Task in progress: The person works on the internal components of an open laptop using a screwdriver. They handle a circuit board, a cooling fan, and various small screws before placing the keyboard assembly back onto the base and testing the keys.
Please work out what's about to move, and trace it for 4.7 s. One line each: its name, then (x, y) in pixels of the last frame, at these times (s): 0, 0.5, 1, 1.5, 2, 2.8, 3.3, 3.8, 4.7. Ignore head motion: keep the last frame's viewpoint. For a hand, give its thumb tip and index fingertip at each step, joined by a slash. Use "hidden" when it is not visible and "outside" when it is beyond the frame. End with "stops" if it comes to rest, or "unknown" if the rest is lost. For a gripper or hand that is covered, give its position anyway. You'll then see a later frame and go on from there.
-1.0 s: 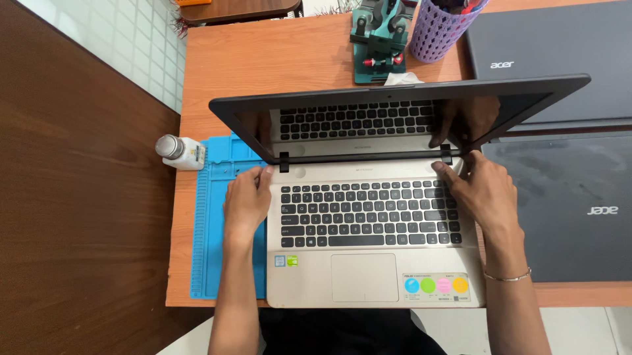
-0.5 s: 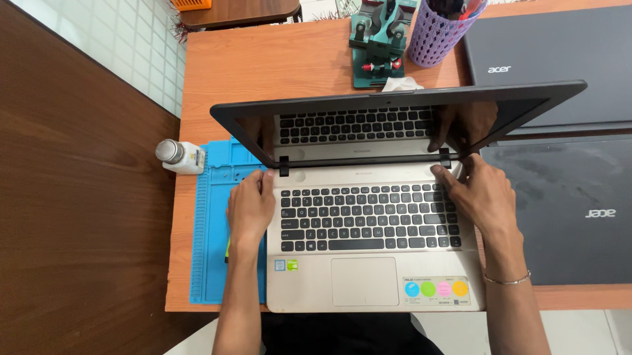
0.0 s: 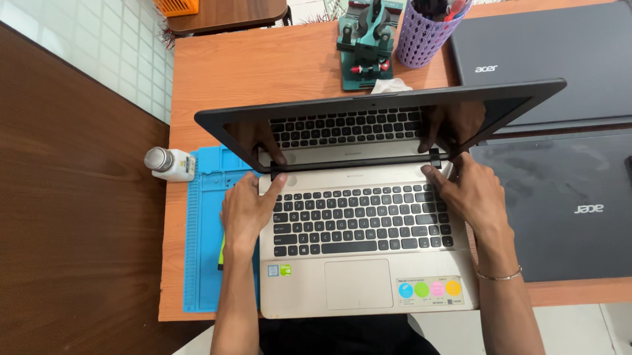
left hand: (286, 178)/(260, 202) (295, 178)/(264, 194) (292, 179)/(261, 195) (264, 181)/(260, 199) (265, 178)/(262, 198) (266, 197)/(263, 210) (264, 219)/(262, 232) (264, 225)/(265, 240) (267, 266)/(263, 277)
right hand: (424, 170)/(454, 172) (424, 170)/(456, 173) (420, 170)/(455, 179) (422, 169)/(456, 173) (422, 169)/(458, 177) (425, 168)/(460, 174) (426, 169)/(461, 176) (427, 170)/(462, 178) (429, 185)/(465, 168)

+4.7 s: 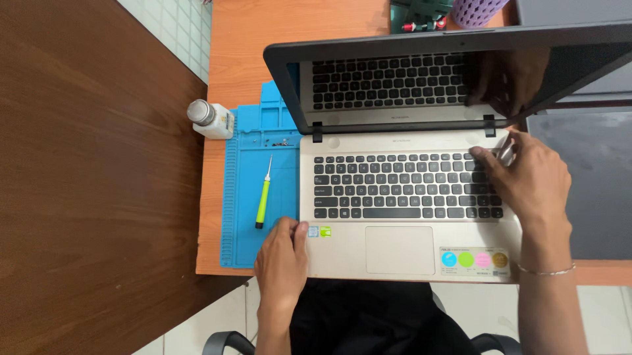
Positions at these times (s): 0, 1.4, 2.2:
left hand: (302, 223)/(297, 234) (300, 250)/(295, 233) (345, 193)/(332, 158)
right hand: (472, 154)/(512, 139) (356, 288)/(341, 252) (365, 214)/(377, 173)

